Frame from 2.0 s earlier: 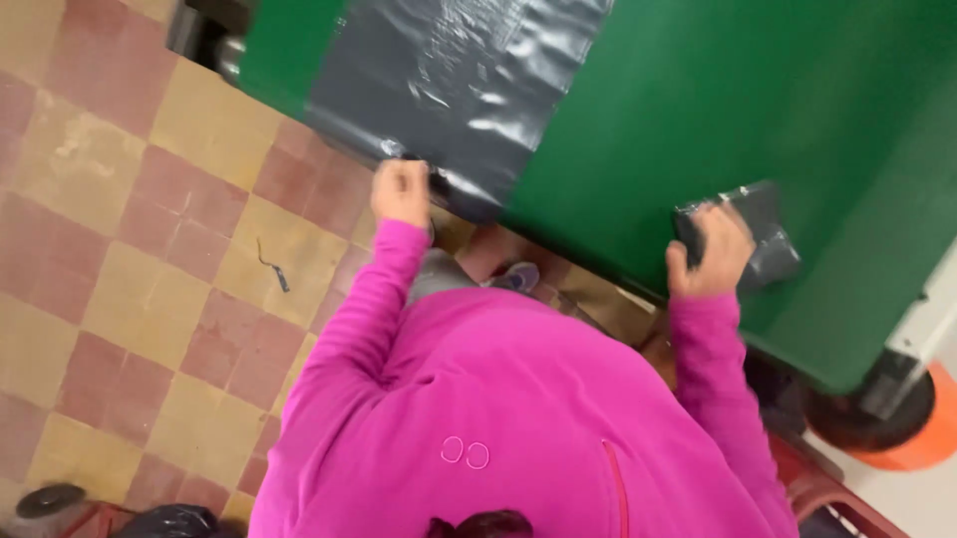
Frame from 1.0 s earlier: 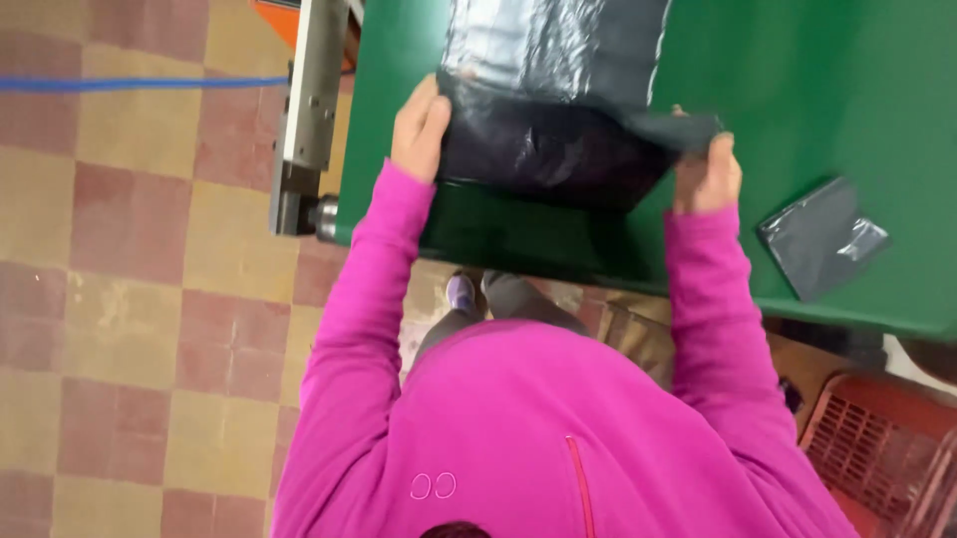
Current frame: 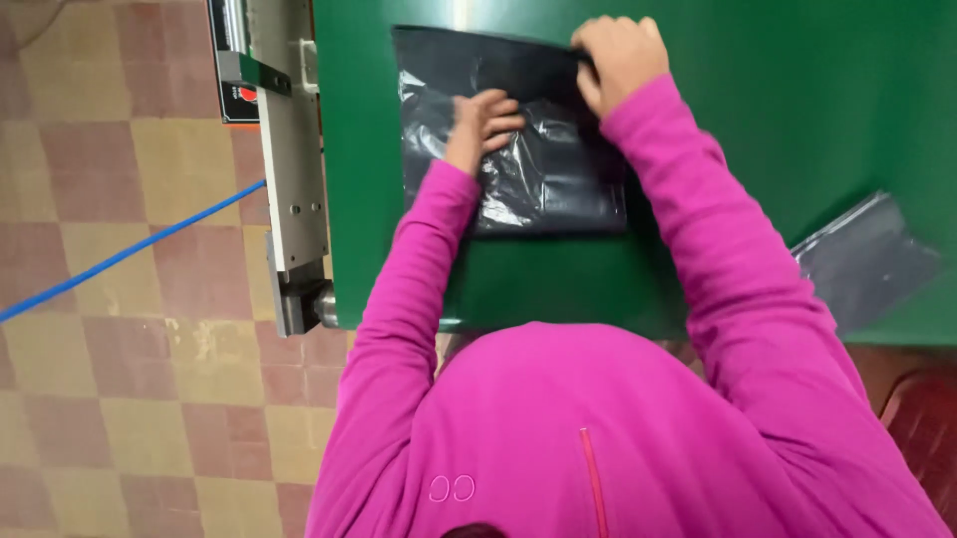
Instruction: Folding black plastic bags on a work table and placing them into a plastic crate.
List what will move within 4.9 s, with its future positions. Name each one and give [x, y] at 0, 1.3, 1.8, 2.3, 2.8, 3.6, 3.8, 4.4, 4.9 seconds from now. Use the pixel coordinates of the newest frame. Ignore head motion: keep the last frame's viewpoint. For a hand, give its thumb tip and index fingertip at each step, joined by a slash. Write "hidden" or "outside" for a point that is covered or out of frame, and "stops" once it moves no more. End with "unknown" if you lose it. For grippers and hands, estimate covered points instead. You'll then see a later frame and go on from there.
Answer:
black plastic bag: [516, 134] [557, 211] [568, 199] [639, 257] [843, 240] outside outside outside hidden
black plastic bag: hidden hidden hidden hidden hidden hidden hidden outside [877, 292]
left hand: [468, 101]/[505, 90] [502, 263]/[501, 258] [536, 175]/[510, 163] [625, 251]/[621, 229] [859, 193]/[855, 165] outside outside [795, 391]/[821, 377] [711, 328]/[733, 315]
right hand: [588, 66]/[585, 51] [514, 284]/[501, 263] [590, 235]/[582, 241] [644, 266]/[663, 253] [896, 254]/outside outside outside outside/[955, 493] [752, 355]/[746, 344]

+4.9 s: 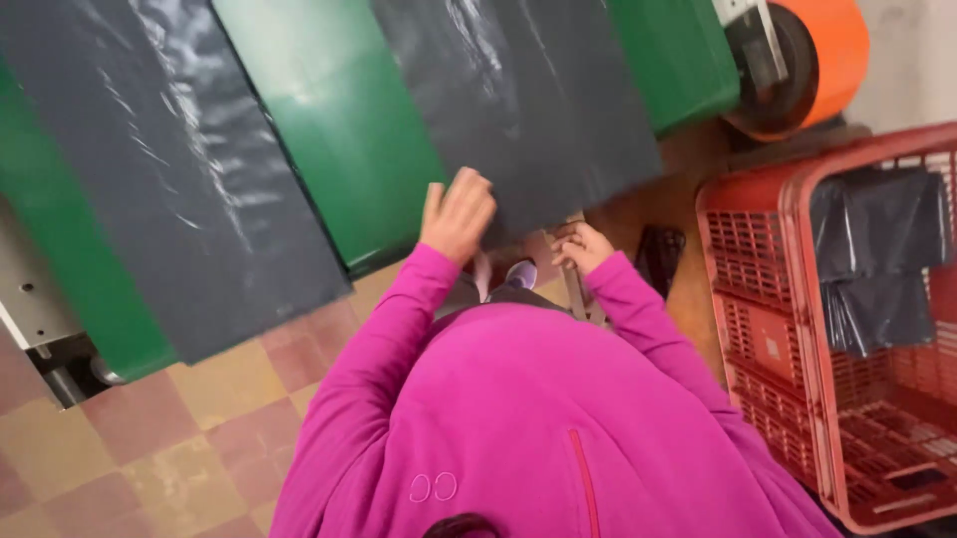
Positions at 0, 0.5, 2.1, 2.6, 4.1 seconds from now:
black plastic bag: [523, 97] [536, 61] outside [516, 8] [506, 75]
left hand: [484, 222]/[485, 198] [500, 104]/[498, 92] [412, 27]/[449, 27] [436, 76]/[412, 56] [476, 102]/[450, 104]
right hand: [571, 245]/[564, 238] [657, 138]/[664, 103] unknown

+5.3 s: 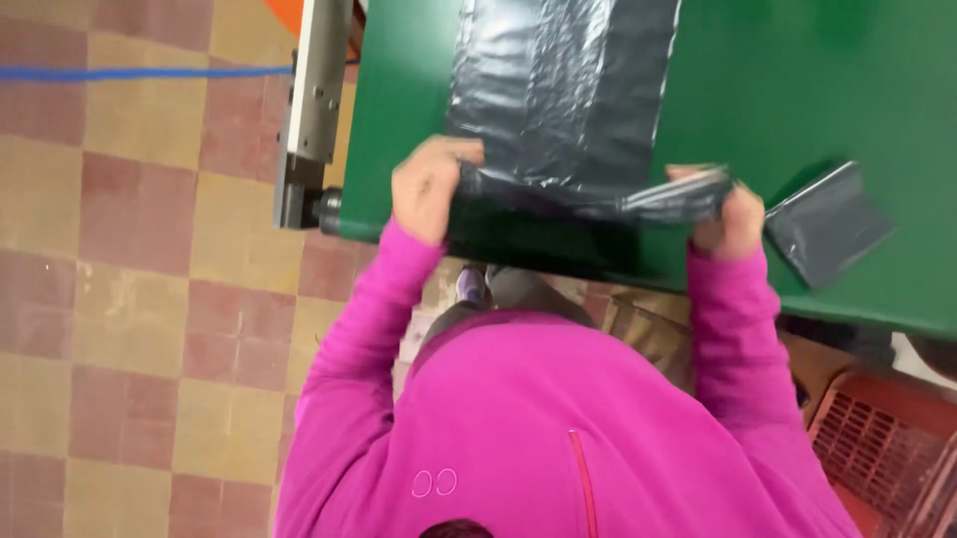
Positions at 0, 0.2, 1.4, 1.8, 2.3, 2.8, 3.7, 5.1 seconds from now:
black plastic bag: [565, 120] [553, 72] [502, 121] [502, 129] [523, 168] [553, 185] [777, 219] [948, 503]
left hand: [455, 164]/[463, 171] [467, 15]/outside [366, 72]/[401, 68] [422, 180]/[420, 172] [472, 130]/[467, 154] [549, 165]/[528, 149] [793, 212]/[778, 193] [778, 396]/[767, 389]
right hand: [731, 199]/[687, 180] [672, 30]/[655, 22] [575, 163]/[572, 153] [504, 209]/[498, 167] [536, 217]/[535, 209] [568, 220]/[578, 213] [818, 240]/[875, 240] [902, 506]/[903, 514]

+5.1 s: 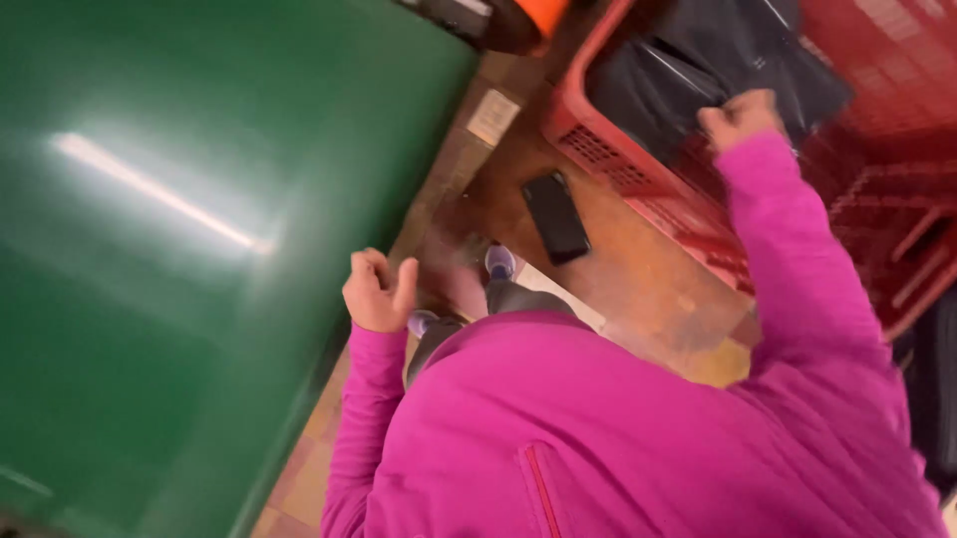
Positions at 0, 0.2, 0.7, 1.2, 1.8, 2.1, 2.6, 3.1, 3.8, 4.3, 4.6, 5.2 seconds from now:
black plastic bag: hidden hidden [141, 164] [234, 216] [217, 136] [206, 127] [200, 128] [194, 142] [204, 140] [271, 138] [282, 128] [219, 223]
black plastic bag: hidden hidden [112, 394] [112, 394] [112, 394] [112, 394] [112, 394] [112, 394] [112, 394] [112, 394] [112, 394] [157, 330]
left hand: [412, 259]/[390, 273] [370, 285]/[359, 317] [306, 338]/[290, 335] [325, 326]/[317, 303] [87, 158]/[98, 162] [102, 157]/[98, 165] [174, 155]/[137, 138] [123, 173]/[158, 143] [219, 241]/[198, 233] [192, 158]/[225, 177] [208, 143]/[199, 161] [224, 397]/[167, 407]
right hand: [699, 121]/[717, 119] [604, 147]/[610, 145] [396, 274]/[387, 272] [430, 241]/[416, 215] [286, 80]/[287, 46] [268, 68]/[260, 22] [184, 51]/[150, 12] unknown

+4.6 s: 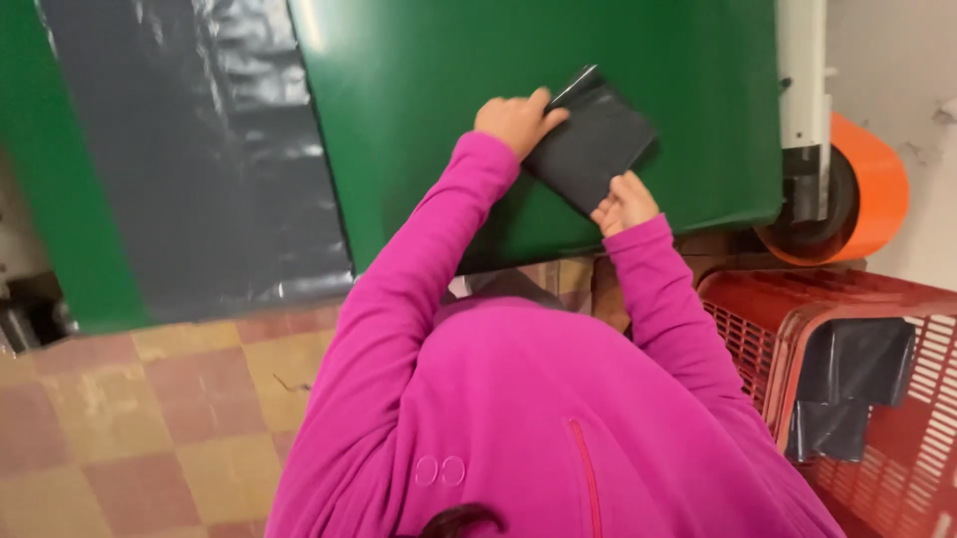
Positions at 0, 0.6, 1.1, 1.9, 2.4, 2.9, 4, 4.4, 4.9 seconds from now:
black plastic bag: [589, 142] [527, 159] stops
black plastic bag: [194, 149] [290, 130] [342, 118] [297, 124] [291, 144] [280, 135] [345, 172] [346, 171] [487, 136]
left hand: [563, 116]/[534, 111] [356, 292]/[309, 257] [248, 289]/[260, 288] [87, 114]/[74, 92] [104, 103]/[81, 82] [75, 71]/[166, 81] [228, 164]/[239, 194] [233, 161]/[212, 155] [411, 126]/[393, 109]
right hand: [614, 182]/[611, 172] [429, 277]/[404, 249] [362, 266]/[326, 258] [275, 94]/[283, 73] [258, 58]/[263, 19] [222, 68]/[219, 59] [294, 243]/[282, 225] [324, 205]/[322, 199] [490, 163]/[521, 151]

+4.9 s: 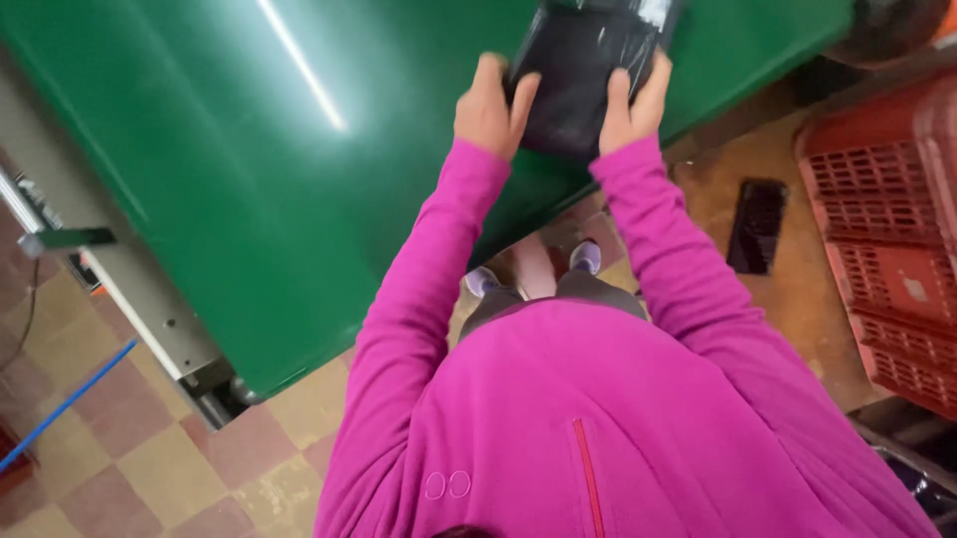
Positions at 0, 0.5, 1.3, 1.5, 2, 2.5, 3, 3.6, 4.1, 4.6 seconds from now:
black plastic bag: [576, 82] [588, 45] [938, 175] outside [945, 264] hidden hidden hidden hidden hidden
black plastic bag: hidden hidden hidden hidden hidden hidden [595, 127] [602, 86] [570, 47] [563, 54]
left hand: [531, 79]/[505, 76] [563, 23]/[529, 18] [941, 188]/outside [827, 229]/[865, 205] [713, 239]/[711, 233] [627, 252]/[612, 270] [572, 225]/[577, 188] [542, 128]/[536, 123] [462, 38]/[448, 43] [547, 58]/[516, 34]
right hand: [616, 75]/[642, 44] [619, 29]/outside outside outside outside [766, 267]/[756, 249] [646, 220]/[635, 201] [740, 83]/[718, 77] [664, 12]/outside outside

